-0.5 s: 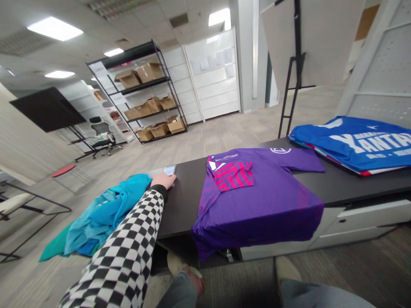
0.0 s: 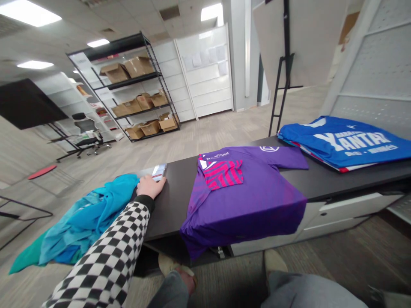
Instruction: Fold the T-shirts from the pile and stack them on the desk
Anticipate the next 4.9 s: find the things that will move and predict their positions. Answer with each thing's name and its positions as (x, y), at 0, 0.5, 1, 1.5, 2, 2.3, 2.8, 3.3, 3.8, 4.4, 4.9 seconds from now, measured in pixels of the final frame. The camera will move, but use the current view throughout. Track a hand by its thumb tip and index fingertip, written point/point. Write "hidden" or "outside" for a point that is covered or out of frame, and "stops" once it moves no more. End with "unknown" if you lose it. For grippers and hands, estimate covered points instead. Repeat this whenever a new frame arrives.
left hand: (164, 178)/(151, 178) (191, 189)/(193, 194) (198, 191)/(205, 190) (199, 191)/(204, 189) (198, 189)/(203, 186) (198, 189)/(203, 186) (201, 190)/(204, 183) (203, 187)/(203, 180) (200, 185)/(202, 180) (203, 189)/(204, 182) (207, 190)/(205, 181)

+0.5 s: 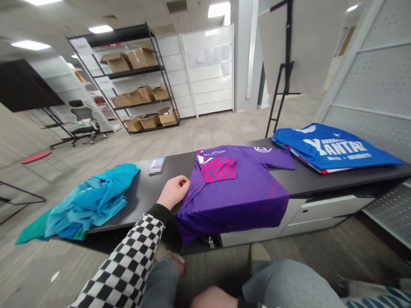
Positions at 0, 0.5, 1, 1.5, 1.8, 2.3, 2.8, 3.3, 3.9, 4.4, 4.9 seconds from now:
left hand: (188, 181)/(189, 186) (195, 183)/(201, 183) (195, 183)/(200, 182) (194, 182)/(199, 179) (194, 181)/(199, 180) (197, 182)/(201, 176) (199, 180)/(200, 173) (196, 178)/(199, 173) (199, 181)/(201, 175) (202, 183)/(201, 174) (198, 180)/(201, 173)

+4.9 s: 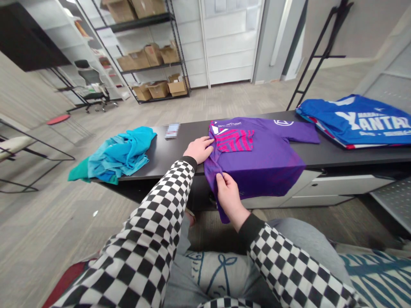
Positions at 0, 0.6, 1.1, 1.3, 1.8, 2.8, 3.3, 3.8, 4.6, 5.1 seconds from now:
purple T-shirt with pink striped sleeve: (253, 158) (253, 158) (252, 157) (251, 156) (249, 158) (248, 158) (248, 159) (249, 161) (246, 157) (245, 156)
left hand: (212, 146)/(215, 140) (212, 145)/(215, 139) (206, 133)/(213, 124) (209, 128)/(213, 128) (207, 124)/(206, 126) (207, 129)/(209, 125) (212, 134)/(208, 128) (213, 133)/(208, 127) (221, 147)/(219, 137) (209, 143)/(210, 136)
right hand: (218, 173)/(214, 179) (223, 173)/(221, 180) (219, 174)/(218, 181) (219, 174)/(217, 182) (219, 173)/(217, 182) (216, 179)/(214, 184) (217, 188)/(216, 191) (218, 196)/(218, 198) (204, 224)/(209, 225) (205, 213)/(207, 216)

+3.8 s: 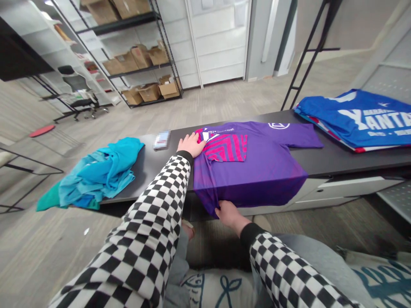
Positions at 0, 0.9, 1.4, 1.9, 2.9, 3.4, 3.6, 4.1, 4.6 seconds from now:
purple T-shirt with pink striped sleeve: (247, 168) (244, 165) (243, 164) (241, 166) (239, 165) (240, 166) (237, 165) (233, 166) (230, 167)
left hand: (206, 140)/(201, 133) (215, 156)/(214, 143) (202, 152)/(203, 143) (200, 154)/(205, 145) (211, 153)/(214, 143) (212, 153)/(212, 143) (212, 153)/(212, 143) (211, 153)/(211, 143) (204, 149)/(210, 145)
right hand: (216, 208)/(216, 210) (202, 246)/(208, 246) (201, 240)/(204, 243) (235, 125)/(229, 124) (262, 111)/(257, 109) (301, 128)/(303, 129) (291, 118)/(295, 118) (233, 114)/(235, 114) (204, 131)/(205, 127)

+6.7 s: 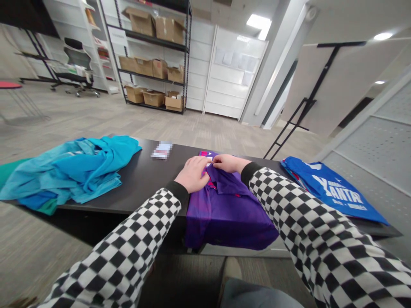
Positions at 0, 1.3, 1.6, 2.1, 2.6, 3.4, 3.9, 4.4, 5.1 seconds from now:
purple T-shirt with pink striped sleeve: (227, 201) (225, 200) (226, 197) (224, 198) (231, 202) (227, 202) (222, 199) (216, 200) (221, 199)
left hand: (206, 176)/(213, 169) (214, 193)/(215, 196) (213, 183)/(219, 184) (209, 180)/(212, 176) (254, 227)/(257, 223) (262, 223)/(255, 232) (265, 230)/(260, 236) (263, 235)/(263, 241) (272, 230)/(268, 241)
right hand: (213, 165)/(213, 167) (210, 167)/(210, 168) (229, 163)/(225, 158) (275, 220)/(273, 218) (268, 224)/(268, 229) (275, 202)/(267, 204) (242, 154)/(239, 161) unknown

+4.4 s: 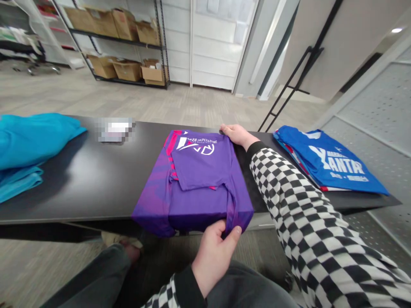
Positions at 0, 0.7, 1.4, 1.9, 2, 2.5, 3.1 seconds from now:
left hand: (242, 225)/(243, 230) (252, 221)/(248, 230) (240, 220)/(233, 240) (243, 227)/(242, 228) (237, 230)/(236, 234) (205, 257)/(205, 261) (214, 287)/(214, 274)

